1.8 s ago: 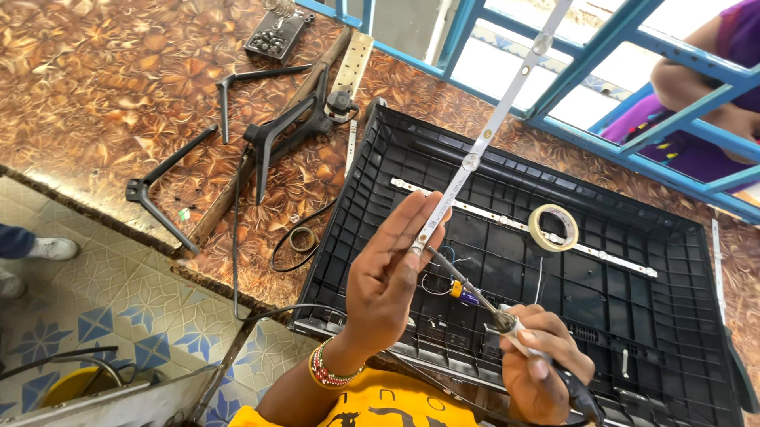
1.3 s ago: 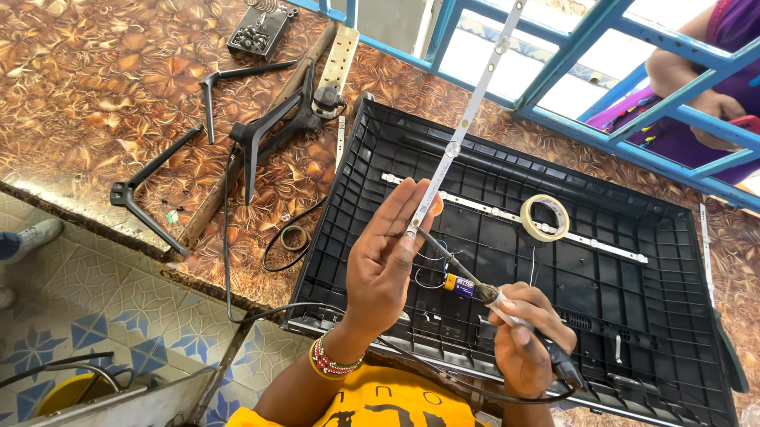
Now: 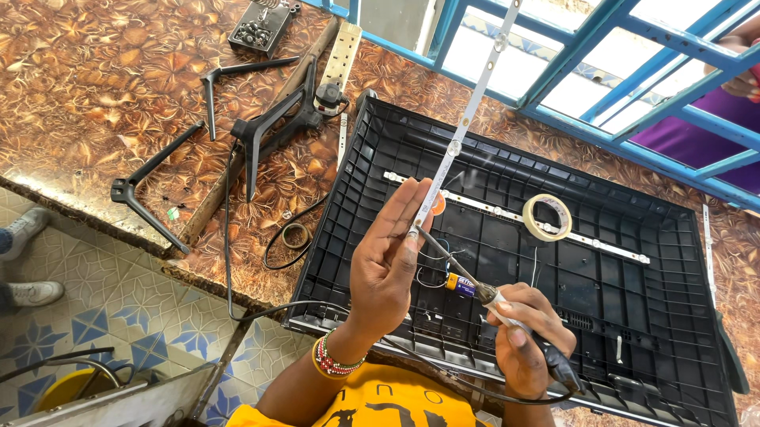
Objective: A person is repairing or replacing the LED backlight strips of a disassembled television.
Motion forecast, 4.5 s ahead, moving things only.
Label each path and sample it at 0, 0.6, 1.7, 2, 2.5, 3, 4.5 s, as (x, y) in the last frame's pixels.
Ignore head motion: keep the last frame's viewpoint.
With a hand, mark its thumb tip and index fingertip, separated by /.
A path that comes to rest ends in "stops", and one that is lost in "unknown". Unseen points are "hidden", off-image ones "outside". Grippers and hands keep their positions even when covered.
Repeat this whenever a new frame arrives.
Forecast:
white LED backlight strip: (468, 116) (469, 116) (467, 119) (466, 120) (466, 122) (488, 161) (490, 250)
soldering iron: (500, 307) (500, 308) (501, 311) (500, 311) (515, 316) (573, 351) outside
left hand: (415, 237)/(409, 184) (414, 238)/(410, 186) (412, 238)/(407, 187) (411, 238)/(406, 186) (408, 241)/(404, 189) (339, 313)/(354, 269) (252, 256)/(227, 224)
right hand: (513, 331)/(498, 310) (512, 333)/(498, 310) (515, 337)/(500, 313) (512, 338)/(499, 312) (531, 342)/(517, 320) (595, 385)/(583, 362) outside

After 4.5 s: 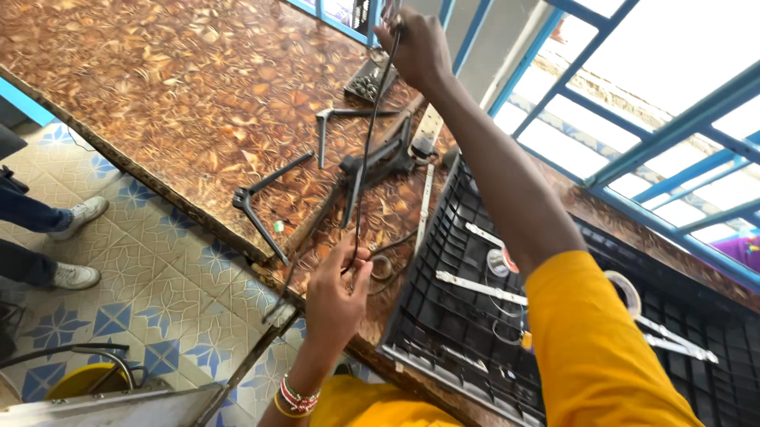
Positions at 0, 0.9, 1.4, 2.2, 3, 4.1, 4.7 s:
soldering iron: (393, 20) (384, 77) stops
9V battery with wire leads: (527, 340) (527, 340) (543, 342) (481, 329) (466, 285) (458, 309) (454, 311)
left hand: (370, 266)/(356, 234) (399, 269)/(391, 238) (515, 340)/(524, 320) (504, 317)/(520, 318) (481, 279)/(491, 275) (455, 269)/(458, 270) (446, 268)/(443, 264)
right hand: (377, 26)/(395, 39) (465, 147)/(466, 127) (557, 358)/(559, 335) (517, 321)/(504, 297) (492, 284)/(487, 277) (480, 271)/(475, 267) (476, 273)/(471, 269)

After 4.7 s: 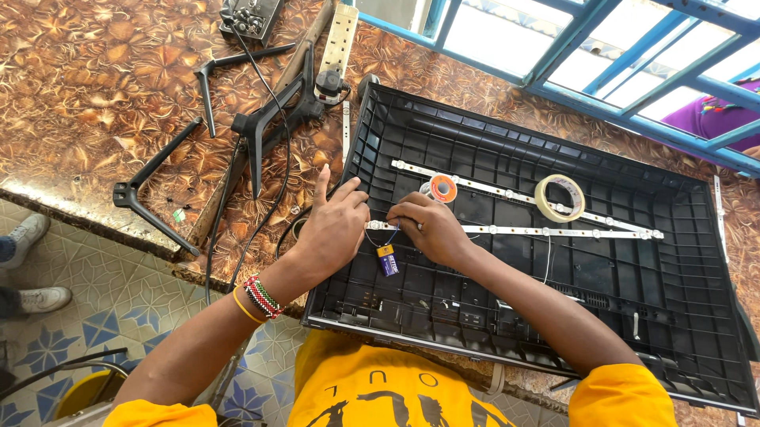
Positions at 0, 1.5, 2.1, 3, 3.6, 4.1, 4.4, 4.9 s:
9V battery with wire leads: (387, 260) (386, 261) (387, 260) (403, 263) (411, 270) (404, 267) (401, 276) (393, 261)
left hand: (363, 221)/(361, 216) (364, 223)/(361, 219) (364, 224)/(362, 219) (389, 245)/(390, 222) (389, 241)/(410, 212) (379, 241)/(388, 232) (372, 275)/(386, 273) (370, 235)/(372, 230)
right hand: (393, 219)/(387, 215) (391, 223)/(385, 219) (393, 221)/(386, 216) (404, 251)/(398, 233) (424, 258)/(416, 243) (417, 235)/(401, 225) (401, 241)/(392, 234) (391, 229)/(391, 221)

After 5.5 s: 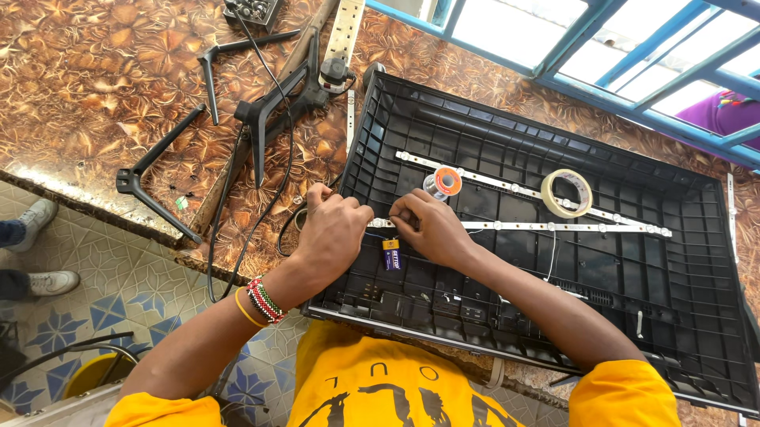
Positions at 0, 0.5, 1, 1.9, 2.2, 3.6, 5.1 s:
soldering iron: outside outside outside outside outside outside (487, 230)
9V battery with wire leads: (391, 254) (391, 255) (391, 254) (391, 254) (391, 254) (450, 286) (441, 289)
left hand: (363, 220)/(367, 221) (365, 221)/(365, 222) (365, 222)/(365, 221) (366, 222)/(365, 221) (366, 222)/(366, 221) (234, 29)/(204, 20) (323, 227)/(332, 211)
right hand: (395, 220)/(395, 213) (394, 221)/(394, 213) (395, 222)/(393, 215) (396, 222)/(393, 215) (395, 223)/(393, 216) (465, 287)/(466, 288) (457, 218)/(454, 213)

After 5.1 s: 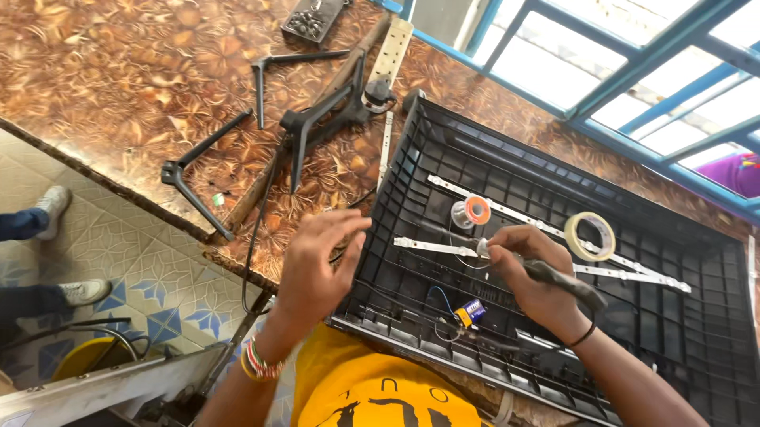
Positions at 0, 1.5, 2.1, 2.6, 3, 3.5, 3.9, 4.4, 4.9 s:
soldering iron: (517, 261) (479, 240) (476, 243) (475, 243) (478, 240) (494, 244) (502, 261) (455, 226) (481, 258)
left hand: (364, 238)/(374, 224) (432, 248)/(427, 213) (434, 236)/(431, 212) (433, 234)/(432, 214) (433, 236)/(431, 213) (435, 246)/(426, 218) (409, 89)/(400, 110) (404, 116)/(382, 136) (430, 240)/(430, 220)
right hand: (494, 246)/(490, 240) (446, 234)/(446, 231) (443, 244)/(440, 237) (446, 245)/(440, 238) (449, 241)/(445, 234) (469, 234)/(464, 232) (479, 278)/(475, 239) (422, 218)/(421, 203) (456, 254)/(448, 249)

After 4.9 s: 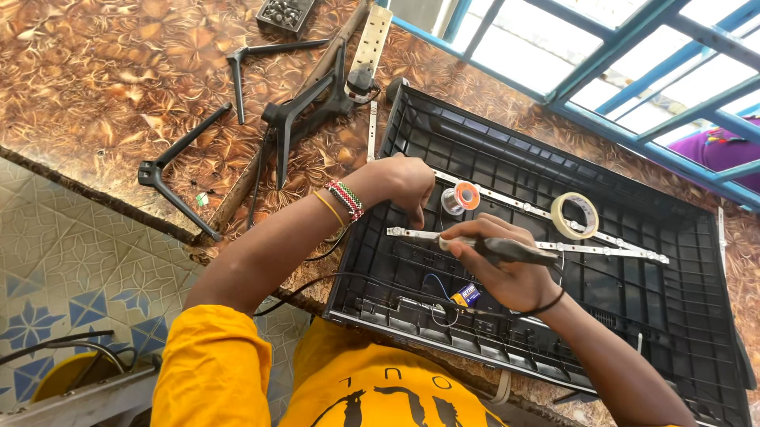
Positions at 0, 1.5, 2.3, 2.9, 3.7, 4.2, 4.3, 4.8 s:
soldering iron: (473, 244) (455, 241) (488, 245) (455, 138) outside outside outside hidden
left hand: (421, 230)/(419, 211) (412, 228)/(417, 210) (434, 200)/(426, 197) (369, 256)/(364, 223) (199, 281)/(208, 273) (292, 269)/(301, 259) (324, 270)/(333, 263) (423, 286)/(439, 270)
right hand: (451, 241)/(442, 237) (434, 239)/(427, 231) (469, 233)/(461, 227) (445, 130)/(440, 117) outside (382, 135)/(379, 121) (437, 198)/(433, 188) (467, 330)/(462, 317)

